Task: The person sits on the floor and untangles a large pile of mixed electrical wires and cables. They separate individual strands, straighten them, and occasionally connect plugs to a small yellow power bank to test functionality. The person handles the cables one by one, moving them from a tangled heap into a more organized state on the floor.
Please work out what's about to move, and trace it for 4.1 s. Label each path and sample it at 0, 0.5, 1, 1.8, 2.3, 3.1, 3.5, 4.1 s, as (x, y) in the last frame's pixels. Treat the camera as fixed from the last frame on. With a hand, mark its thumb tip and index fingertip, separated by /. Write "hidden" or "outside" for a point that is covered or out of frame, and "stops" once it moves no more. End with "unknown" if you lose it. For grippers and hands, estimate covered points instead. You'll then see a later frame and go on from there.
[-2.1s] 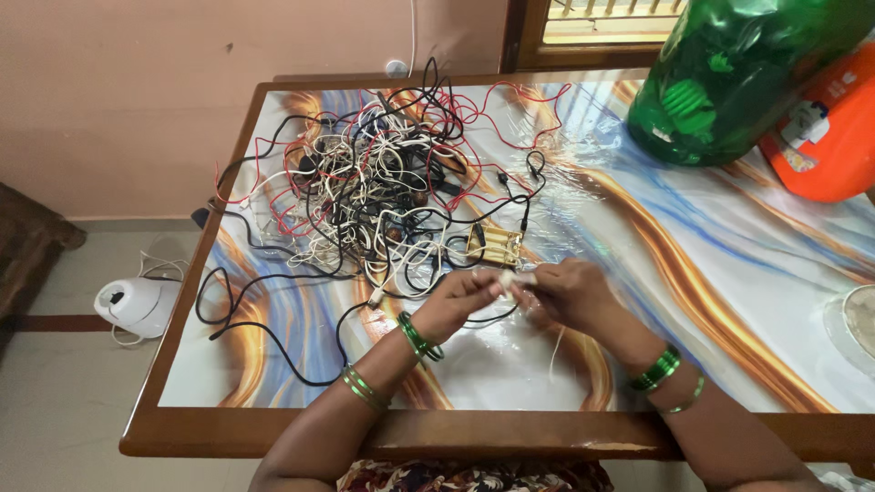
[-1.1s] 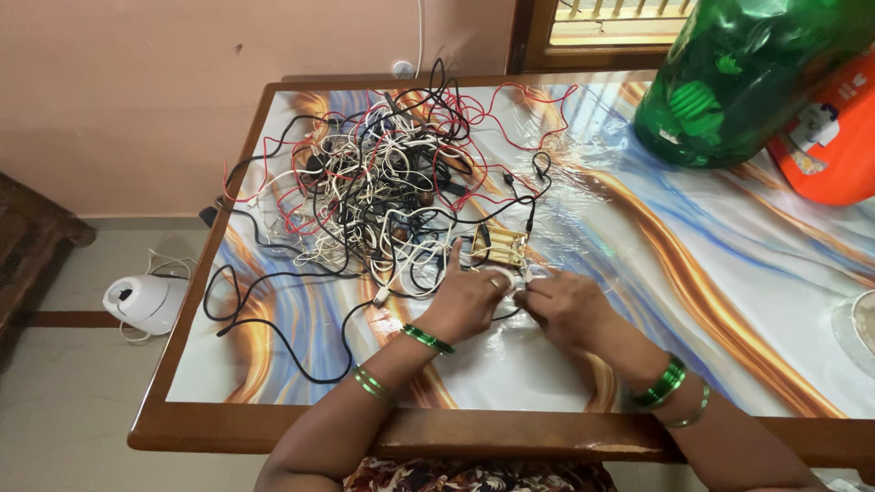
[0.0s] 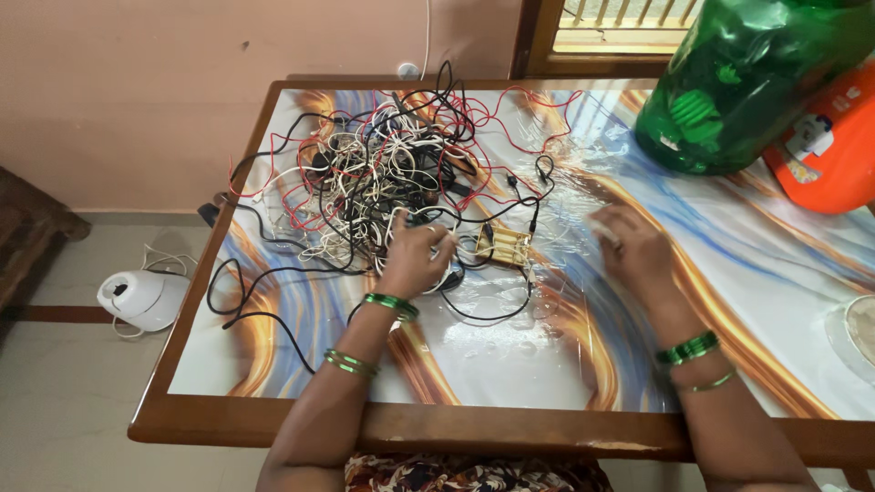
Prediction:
thin white cable: (454, 246) (506, 266) (534, 297) (527, 300) (532, 305) (530, 301) (526, 290) (524, 290)
left hand: (453, 236)/(448, 248) (493, 262)/(516, 272) (528, 304)/(535, 320) (523, 304)/(521, 316) (523, 299)/(531, 316) (515, 314)/(531, 309) (523, 305)/(531, 302) (513, 303)/(531, 300)
right hand: (595, 231)/(591, 214) (517, 314)/(504, 308) (541, 288)/(537, 282) (533, 294)/(528, 286) (537, 306)/(529, 296) (537, 299)/(539, 298) (537, 290)/(538, 287) (530, 293)/(525, 291)

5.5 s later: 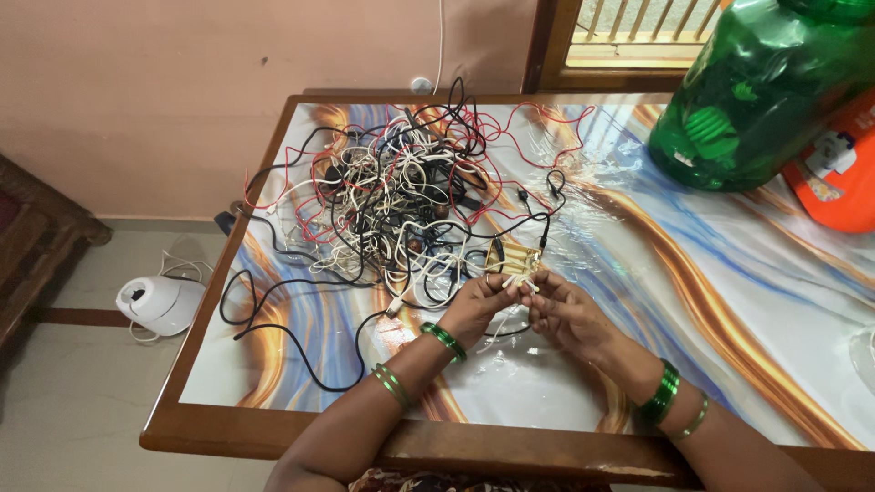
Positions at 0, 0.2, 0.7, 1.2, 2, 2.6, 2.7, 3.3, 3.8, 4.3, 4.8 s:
thin white cable: (521, 282) (522, 282) (524, 280) (524, 284) (525, 289) (512, 279) (511, 275) (521, 292) (543, 334) (525, 301) (515, 319)
left hand: (514, 290)/(525, 293) (514, 292)/(525, 293) (512, 285)/(522, 286) (517, 289)/(518, 287) (527, 301)/(527, 308) (504, 278)/(515, 278) (497, 271)/(510, 272) (504, 281)/(510, 285) (519, 357)/(524, 359) (511, 295)/(507, 293) (505, 304)/(509, 303)
right hand: (537, 299)/(528, 279) (540, 302)/(530, 281) (542, 288)/(532, 283) (533, 295)/(528, 296) (529, 300)/(532, 291) (512, 316)/(526, 286) (506, 325)/(510, 292) (535, 304)/(534, 299) (539, 314)/(541, 310) (526, 335)/(519, 329) (527, 338)/(530, 336)

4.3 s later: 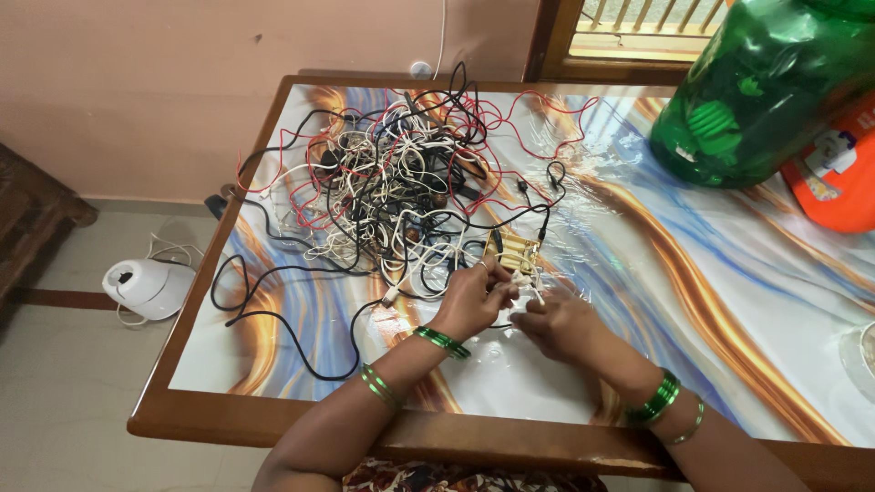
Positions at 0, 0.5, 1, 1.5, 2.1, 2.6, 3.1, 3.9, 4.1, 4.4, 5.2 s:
thin white cable: (522, 292) (513, 311) (541, 313) (519, 285) (537, 300) (534, 291) (515, 290) (521, 275) (531, 281) (528, 285) (522, 284)
left hand: (509, 286)/(505, 284) (502, 295)/(506, 294) (528, 318)/(527, 311) (511, 281)/(499, 276) (522, 300)/(511, 285) (518, 286)/(524, 274) (506, 282)/(509, 273) (513, 279)/(514, 261) (517, 288)/(518, 277) (521, 294)/(524, 290) (514, 276)/(523, 280)
right hand: (523, 326)/(516, 320) (524, 330)/(527, 328) (553, 283)/(555, 277) (519, 319)/(521, 318) (543, 297)/(538, 293) (522, 305)/(518, 314) (521, 312)/(509, 315) (525, 304)/(527, 302) (532, 303)/(530, 298) (528, 305)/(529, 295) (536, 306)/(536, 298)

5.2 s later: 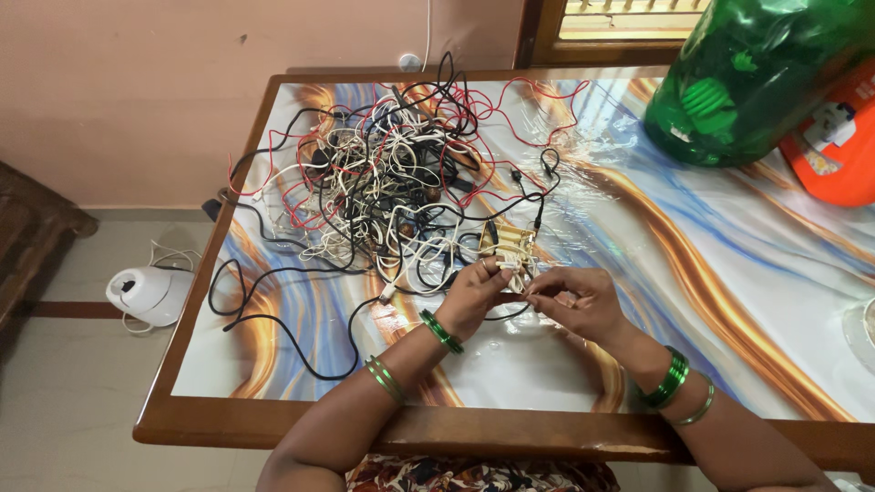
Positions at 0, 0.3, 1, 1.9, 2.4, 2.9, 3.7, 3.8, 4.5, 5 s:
left hand: (510, 270)/(519, 273) (512, 272)/(515, 276) (516, 279)/(521, 278) (517, 285)/(521, 279) (517, 287)/(522, 280) (513, 284)/(517, 275) (518, 285)/(524, 279) (518, 287)/(524, 280) (518, 285)/(523, 282) (526, 294)/(528, 288)

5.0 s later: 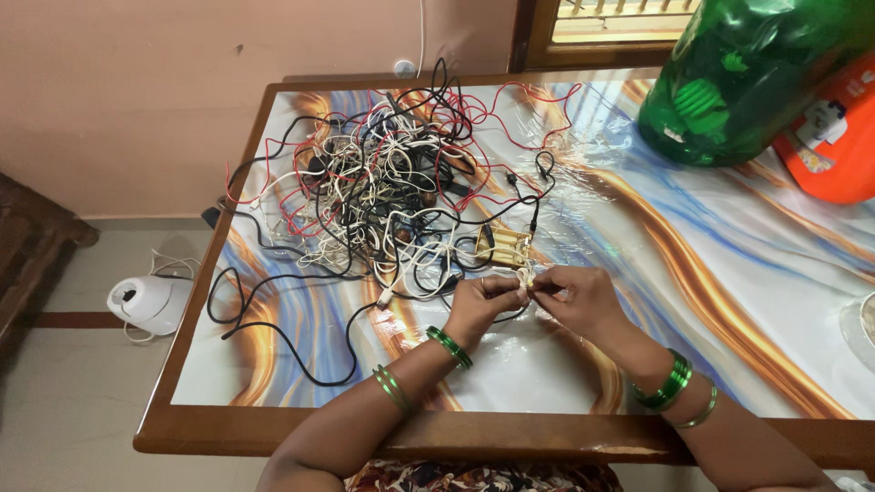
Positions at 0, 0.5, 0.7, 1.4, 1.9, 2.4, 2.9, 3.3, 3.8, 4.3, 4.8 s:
thin white cable: (525, 280) (519, 279) (519, 284) (521, 285) (524, 293) (525, 297) (522, 284) (516, 286) (513, 283) (508, 285) (534, 316)
left hand: (521, 295)/(524, 289) (509, 285)/(513, 281) (507, 285)/(510, 287) (512, 284)/(522, 291) (513, 291)/(522, 297) (512, 293)/(520, 302) (511, 286)/(520, 288) (514, 291)/(506, 272) (514, 293)/(506, 274) (503, 277)/(496, 271) (522, 329)/(528, 326)
right hand: (532, 289)/(537, 281) (533, 282)/(531, 272) (535, 280)/(533, 273) (530, 284)/(528, 278) (541, 290)/(526, 283) (535, 295)/(526, 292) (536, 287)/(530, 279) (530, 292)/(531, 285) (528, 294)/(529, 287) (532, 309)/(514, 304) (534, 313)/(531, 307)

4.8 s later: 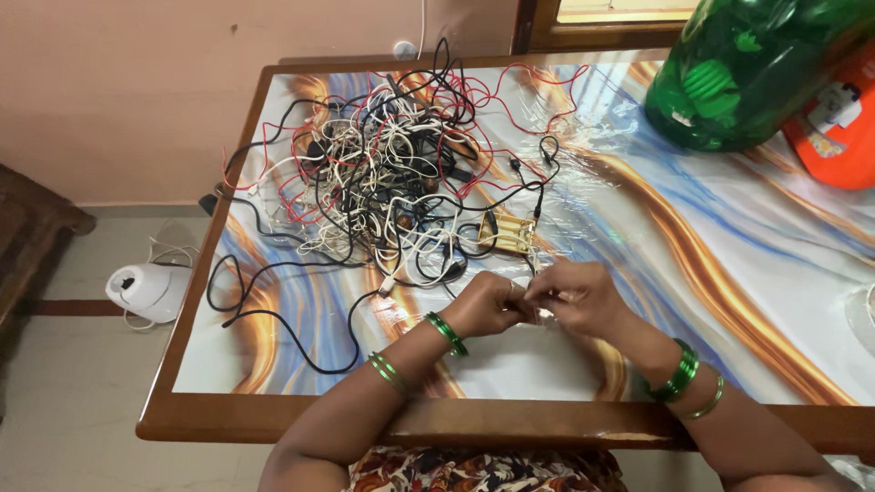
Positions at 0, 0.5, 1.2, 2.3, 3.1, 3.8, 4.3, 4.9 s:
thin white cable: (536, 306) (525, 261) (526, 253) (501, 247) hidden hidden hidden hidden
small yellow power bank: (507, 232) (507, 232) (507, 232) (505, 223) (635, 213) (667, 243) (668, 196) (593, 225)
short looped black cable: (474, 235) (474, 235) (474, 235) (474, 235) (602, 232) (604, 245) (589, 254) (569, 262)
left hand: (524, 319)/(530, 316) (513, 261)/(514, 249) (519, 276)/(513, 248) (501, 252)/(497, 241) (443, 249)/(454, 224) (509, 278)/(513, 257) (518, 288)/(510, 239) (503, 267)/(497, 262)
right hand: (537, 302)/(533, 297) (527, 277)/(526, 271) (541, 267)/(539, 252) (524, 269)/(509, 219) (635, 224)/(640, 209) (676, 227)/(685, 221) (657, 200)/(667, 183) (605, 226)/(614, 211)

